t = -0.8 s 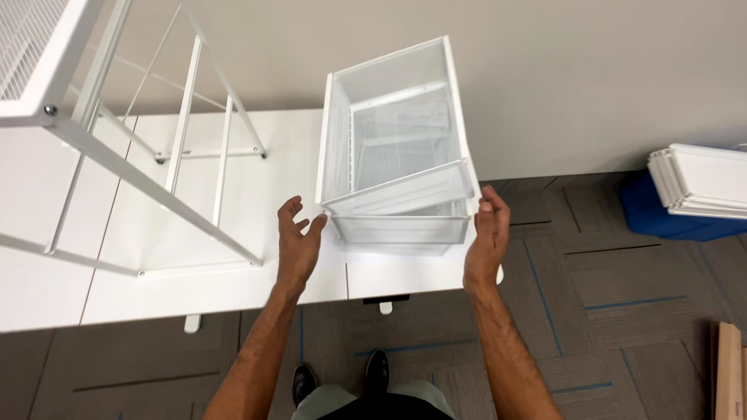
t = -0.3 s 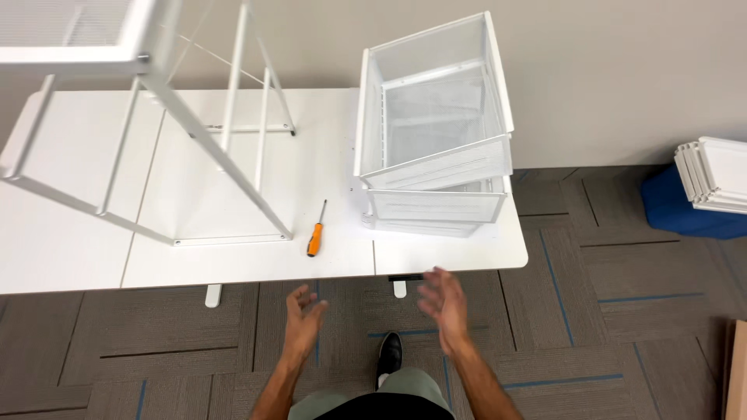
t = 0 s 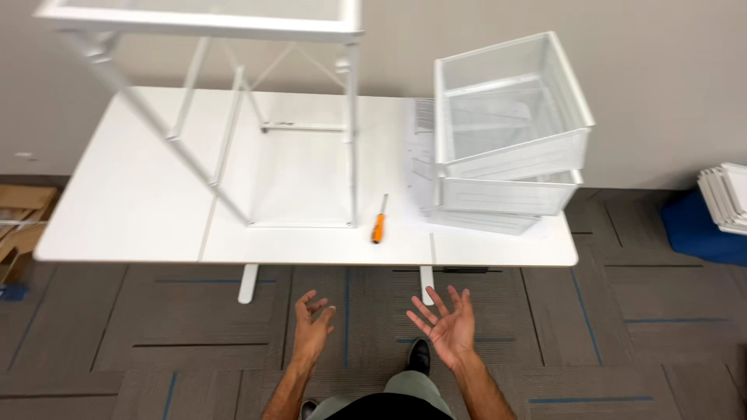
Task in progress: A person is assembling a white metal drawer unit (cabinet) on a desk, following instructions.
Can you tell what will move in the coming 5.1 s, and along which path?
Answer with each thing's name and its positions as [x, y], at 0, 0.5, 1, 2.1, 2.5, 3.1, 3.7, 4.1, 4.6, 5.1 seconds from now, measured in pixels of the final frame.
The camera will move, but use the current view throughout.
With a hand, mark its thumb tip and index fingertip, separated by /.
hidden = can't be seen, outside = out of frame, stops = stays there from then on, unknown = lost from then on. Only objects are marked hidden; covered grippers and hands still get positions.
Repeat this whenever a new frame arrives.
white metal drawer unit frame: [263, 105] [263, 105] [263, 105] [295, 83] [284, 69] [280, 66] [257, 57] [268, 58] [256, 67] [229, 16]
orange-handled screwdriver: [379, 223] [379, 223] [379, 223] [379, 223] [379, 223] [379, 223] [379, 223] [379, 223] [383, 228] [415, 180]
left hand: [329, 305]/[314, 292] [249, 324]/[238, 307] [210, 246]/[192, 232] [237, 198]/[236, 190] [242, 205]/[250, 189] [178, 36]/[170, 12] [156, 79]/[147, 66] [170, 111]/[150, 99] [158, 118]/[121, 99] [296, 71]/[308, 54]
right hand: [466, 291]/[447, 285] [380, 310]/[371, 301] [354, 234]/[373, 221] [367, 172]/[378, 168] [355, 182]/[363, 168] [251, 201]/[256, 194] [338, 179]/[342, 171] [373, 171]/[378, 160] [373, 239]/[388, 226] [405, 190]/[420, 174]

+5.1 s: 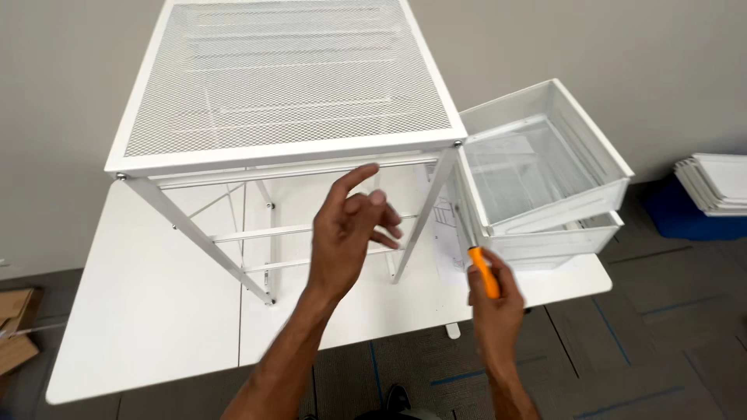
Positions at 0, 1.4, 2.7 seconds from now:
orange-handled screwdriver: [480, 261] [488, 213] [491, 219]
left hand: [378, 198]/[376, 171] [388, 133]/[412, 187] [388, 136]/[413, 186]
right hand: [473, 273]/[480, 251] [493, 233]/[497, 202] [516, 240]/[509, 218]

